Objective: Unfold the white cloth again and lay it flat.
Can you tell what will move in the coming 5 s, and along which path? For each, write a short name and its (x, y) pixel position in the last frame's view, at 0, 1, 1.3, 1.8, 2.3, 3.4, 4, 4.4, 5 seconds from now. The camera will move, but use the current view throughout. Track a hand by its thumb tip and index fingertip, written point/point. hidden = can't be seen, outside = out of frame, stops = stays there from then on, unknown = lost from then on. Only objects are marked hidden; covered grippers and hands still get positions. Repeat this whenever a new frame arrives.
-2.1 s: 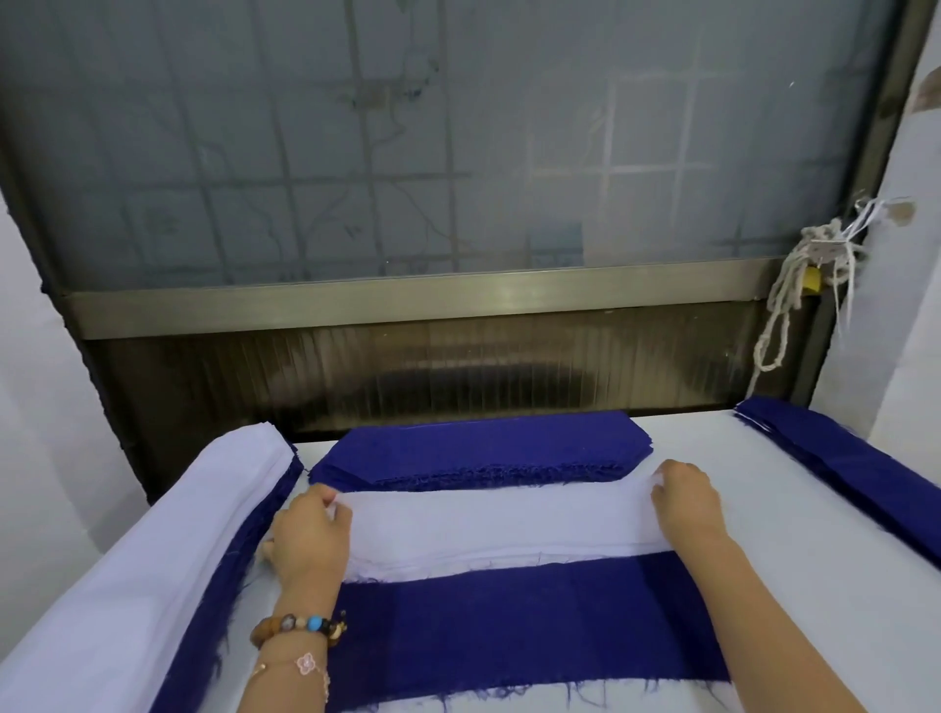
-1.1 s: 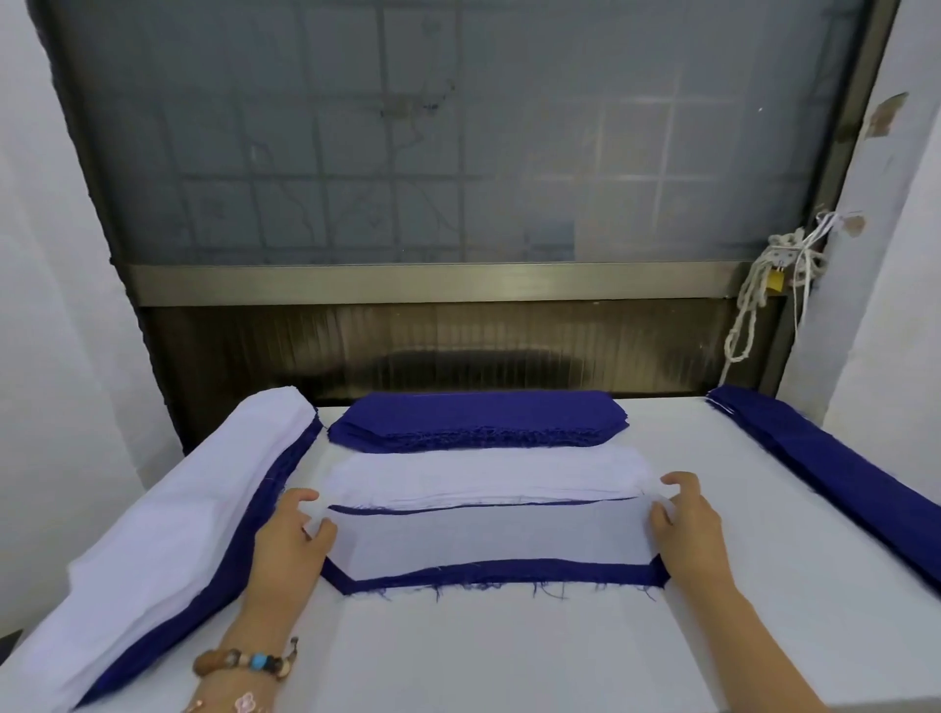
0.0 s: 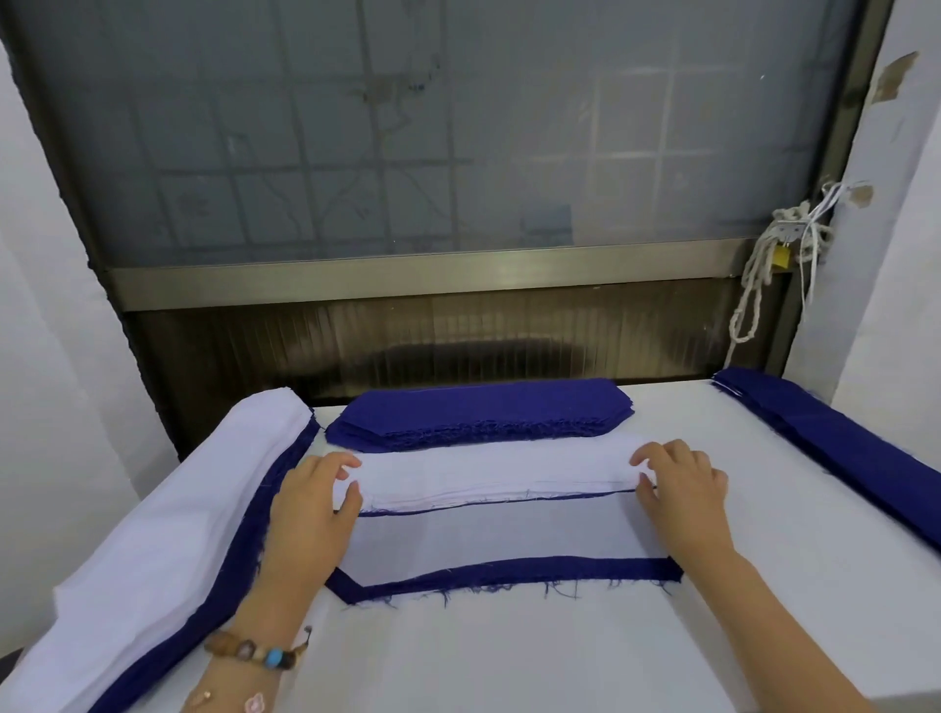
white cloth strip: (494, 469) (494, 469) (494, 470) (494, 471) (506, 470) (496, 452) (512, 486) (505, 525) (504, 524)
left hand: (352, 480)/(356, 463) (480, 446)/(474, 454) (480, 447)/(480, 438) (480, 448)/(486, 442) (473, 451)/(486, 436) (361, 439)/(349, 428) (344, 479)/(326, 494) (347, 529)/(327, 516) (344, 526)/(326, 509)
right hand: (646, 472)/(636, 458) (507, 446)/(507, 443) (508, 449)/(512, 449) (509, 448)/(506, 438) (561, 439)/(546, 426) (646, 425)/(664, 416) (681, 469)/(699, 460) (673, 498)/(688, 487) (673, 499)/(679, 479)

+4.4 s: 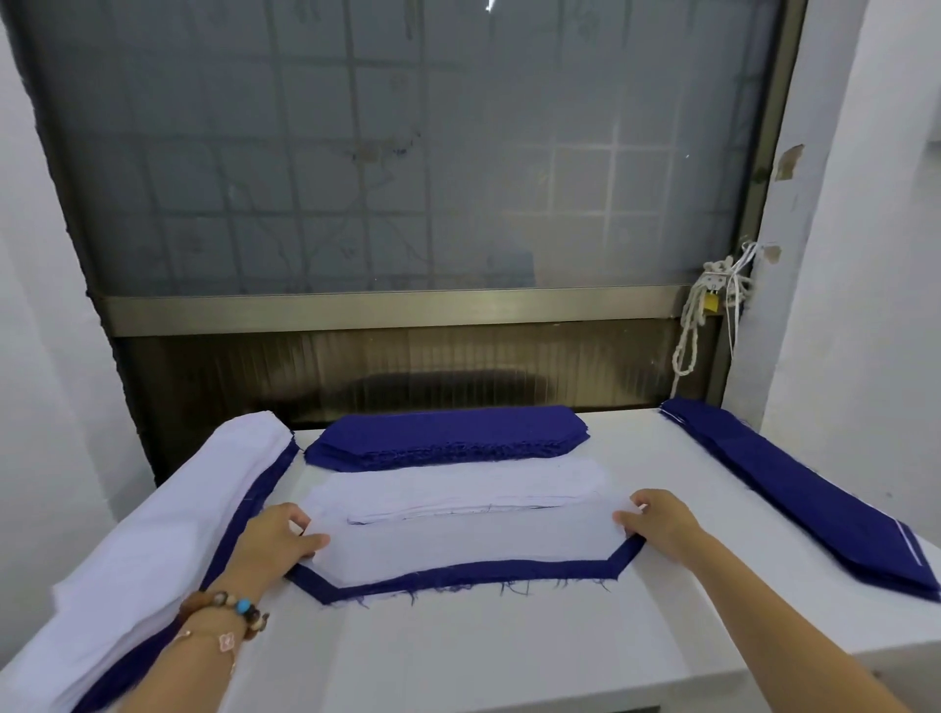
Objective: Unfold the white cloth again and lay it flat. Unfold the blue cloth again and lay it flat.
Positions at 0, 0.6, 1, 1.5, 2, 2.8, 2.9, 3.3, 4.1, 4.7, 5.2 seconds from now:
left hand: (325, 540)/(306, 528) (321, 537)/(305, 522) (315, 527)/(328, 500) (371, 521)/(370, 531) (403, 446)/(404, 439) (432, 415)/(426, 409) (431, 417)/(426, 413) (434, 419)/(427, 413) (437, 423)/(430, 408) (354, 422)/(349, 417) (331, 407)/(331, 403)
right hand: (617, 511)/(632, 502) (618, 511)/(623, 494) (626, 506)/(612, 500) (545, 504)/(547, 512) (506, 442)/(503, 431) (465, 414)/(469, 409) (465, 415)/(470, 413) (468, 417)/(467, 413) (464, 419)/(462, 400) (554, 415)/(559, 406) (577, 399)/(577, 400)

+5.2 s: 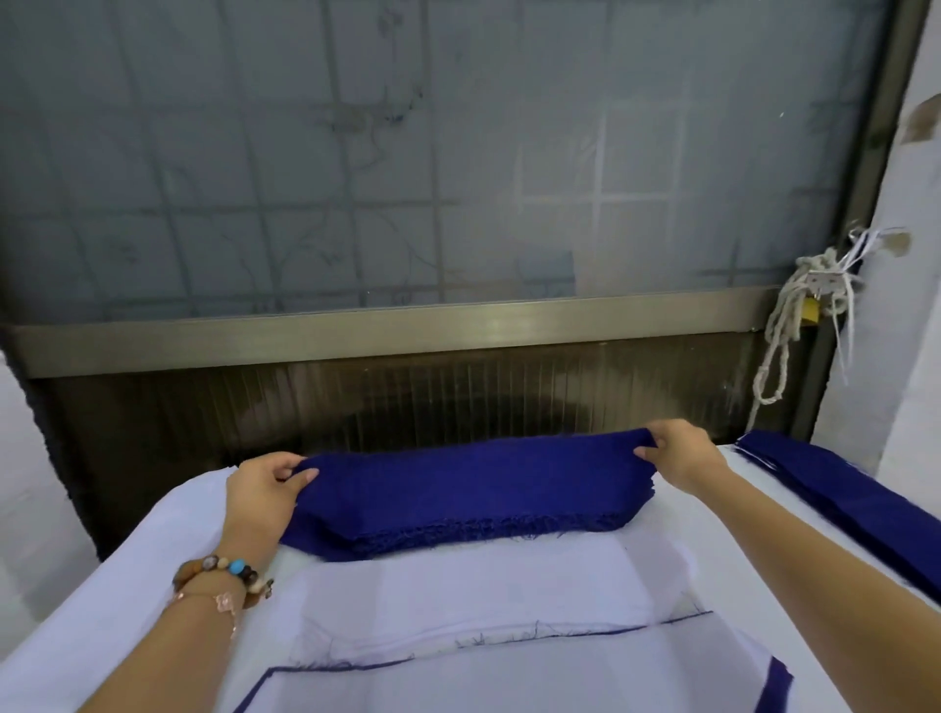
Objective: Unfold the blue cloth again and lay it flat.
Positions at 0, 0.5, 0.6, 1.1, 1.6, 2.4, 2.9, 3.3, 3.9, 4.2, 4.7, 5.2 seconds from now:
blue cloth strip: (473, 481) (495, 573) (499, 600) (505, 665) (510, 660) (503, 666) stops
left hand: (309, 469)/(310, 463) (272, 585)/(273, 586) (265, 619)/(260, 628) (271, 683)/(260, 665) (261, 680)/(271, 654) (305, 669)/(302, 648) (372, 556)/(380, 544) (431, 500)/(438, 490) (437, 465)/(430, 469) (449, 471)/(446, 459) (443, 476)/(450, 460) (447, 473)/(438, 458)
right hand: (640, 447)/(639, 447) (705, 534)/(712, 539) (718, 566)/(721, 566) (735, 635)/(739, 625) (728, 635)/(733, 611) (720, 635)/(705, 599) (592, 541)/(570, 511) (525, 501)/(497, 476) (490, 468)/(493, 451) (496, 469)/(492, 446) (496, 477)/(486, 455) (505, 466)/(504, 446)

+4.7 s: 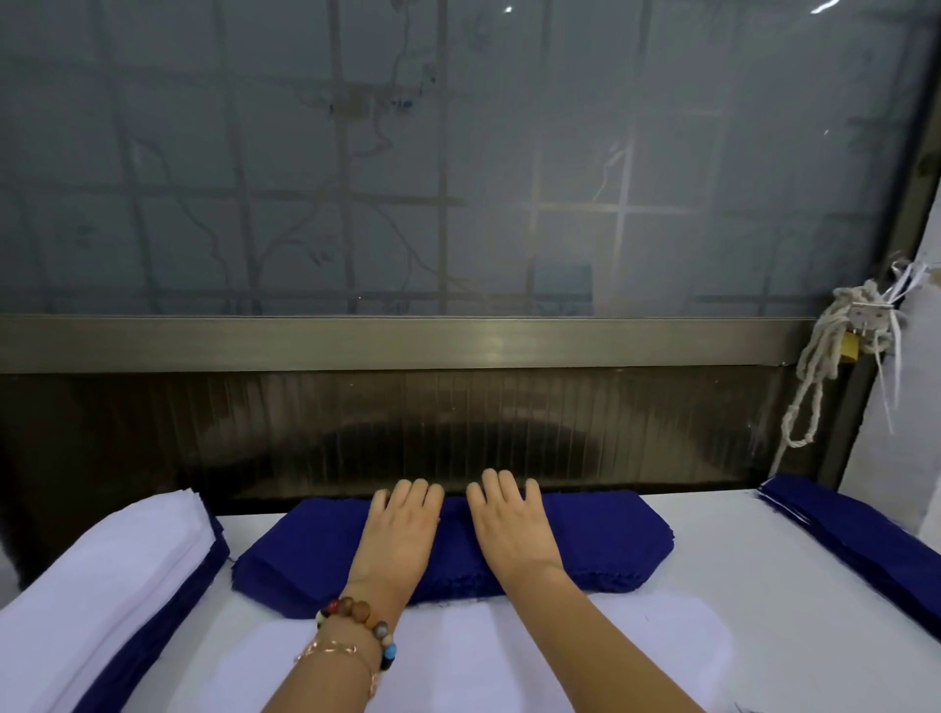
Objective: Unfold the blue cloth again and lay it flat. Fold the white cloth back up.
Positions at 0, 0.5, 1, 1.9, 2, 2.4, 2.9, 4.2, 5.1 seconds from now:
blue cloth strip: (456, 540) (462, 535) (469, 533) (475, 542) (482, 567) outside outside outside outside
white cloth strip: (468, 657) (468, 657) (468, 657) (468, 657) (468, 657) (468, 657) (468, 657) (468, 657) (490, 669)
left hand: (433, 513)/(441, 495) (438, 510)/(428, 491) (340, 523)/(332, 518) (258, 534)/(250, 548) (243, 566)/(234, 582) outside outside (463, 615)/(444, 626) (458, 640)/(470, 625)
right hand: (494, 517)/(484, 490) (505, 505)/(505, 481) (625, 506)/(616, 489) (686, 516)/(694, 498) (705, 552)/(712, 528) outside outside (501, 623)/(498, 606) (501, 621)/(495, 601)

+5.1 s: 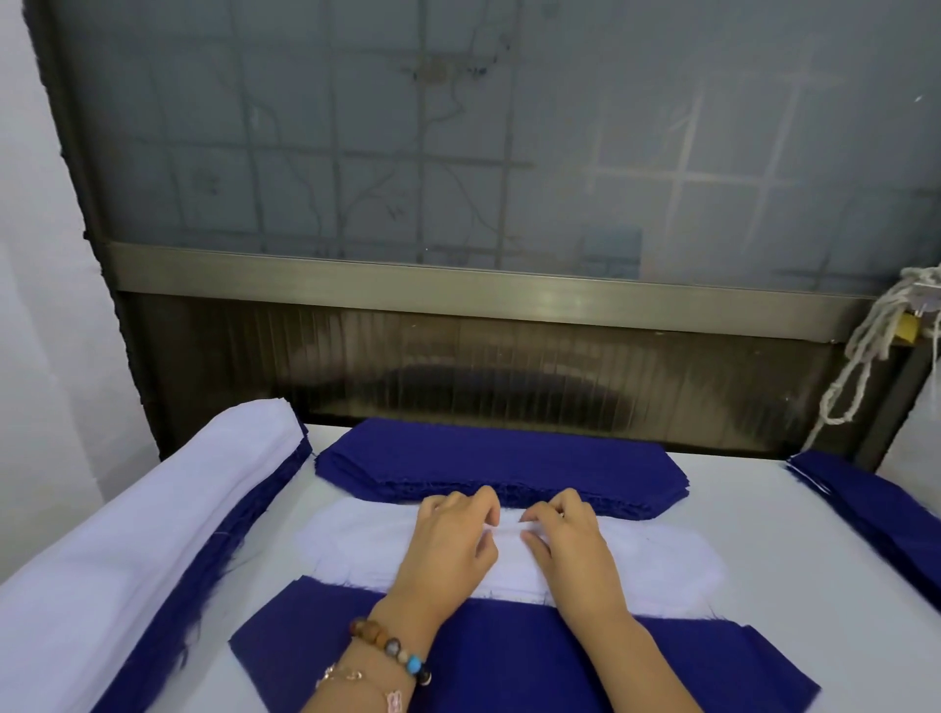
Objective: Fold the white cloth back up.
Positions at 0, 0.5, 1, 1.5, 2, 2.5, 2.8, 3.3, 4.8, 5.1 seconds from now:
white cloth strip: (510, 556) (511, 556) (511, 553) (507, 545) (507, 544) (512, 536) (513, 515) (509, 641) (501, 657) (496, 651)
left hand: (487, 530)/(497, 519) (482, 532)/(498, 521) (452, 513)/(451, 499) (364, 504)/(348, 502) (353, 499)/(337, 505) (338, 494)/(331, 507) (323, 461)/(323, 468) (288, 582)/(275, 607) (286, 599)/(285, 585) (295, 595)/(291, 595)
right hand: (523, 524)/(520, 509) (538, 525)/(518, 497) (585, 531)/(579, 512) (656, 533)/(661, 522) (664, 532)/(672, 519) (696, 499)/(703, 498) (718, 507)/(714, 508) (750, 623)/(748, 612) (753, 620)/(759, 607) (764, 665)/(732, 631)

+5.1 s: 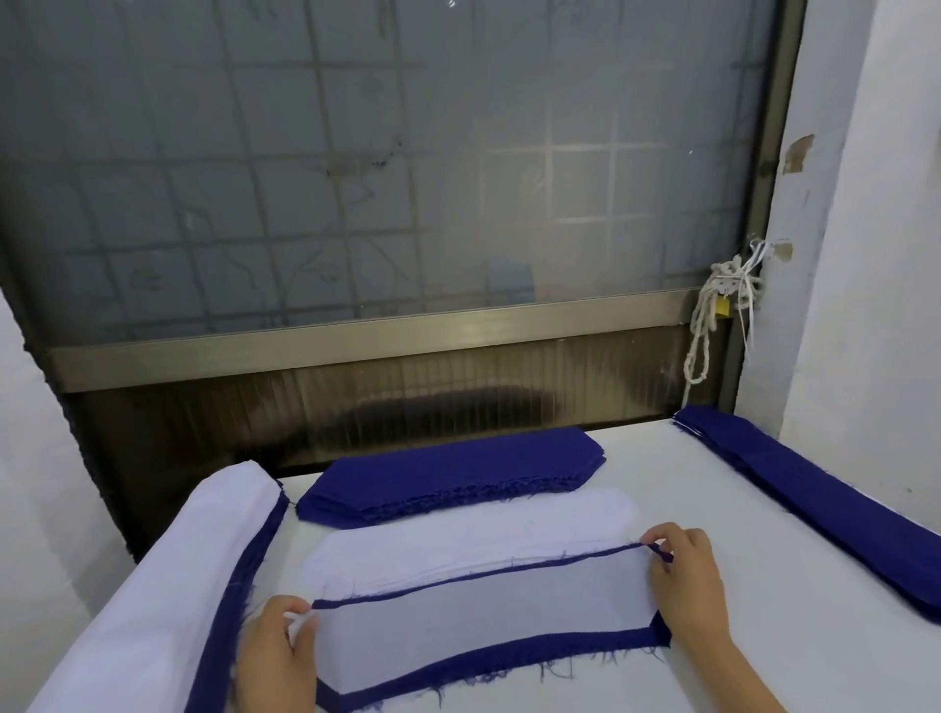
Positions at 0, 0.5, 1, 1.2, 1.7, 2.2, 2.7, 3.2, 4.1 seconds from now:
white cloth strip: (470, 538) (470, 538) (470, 538) (470, 538) (470, 538) (458, 540) (462, 539) (479, 535) (488, 574)
left hand: (310, 620)/(307, 620) (317, 624)/(314, 592) (431, 520)/(432, 497) (431, 529)/(428, 502) (443, 523)/(438, 523) (435, 519)/(429, 499) (431, 533)/(437, 517) (356, 542)/(344, 532) (308, 583)/(286, 579)
right hand: (666, 564)/(641, 547) (659, 553)/(643, 538) (487, 522)/(475, 517) (471, 533)/(465, 524) (469, 525)/(465, 523) (465, 524)/(462, 517) (476, 518)/(468, 498) (591, 496)/(591, 484) (656, 521)/(661, 508)

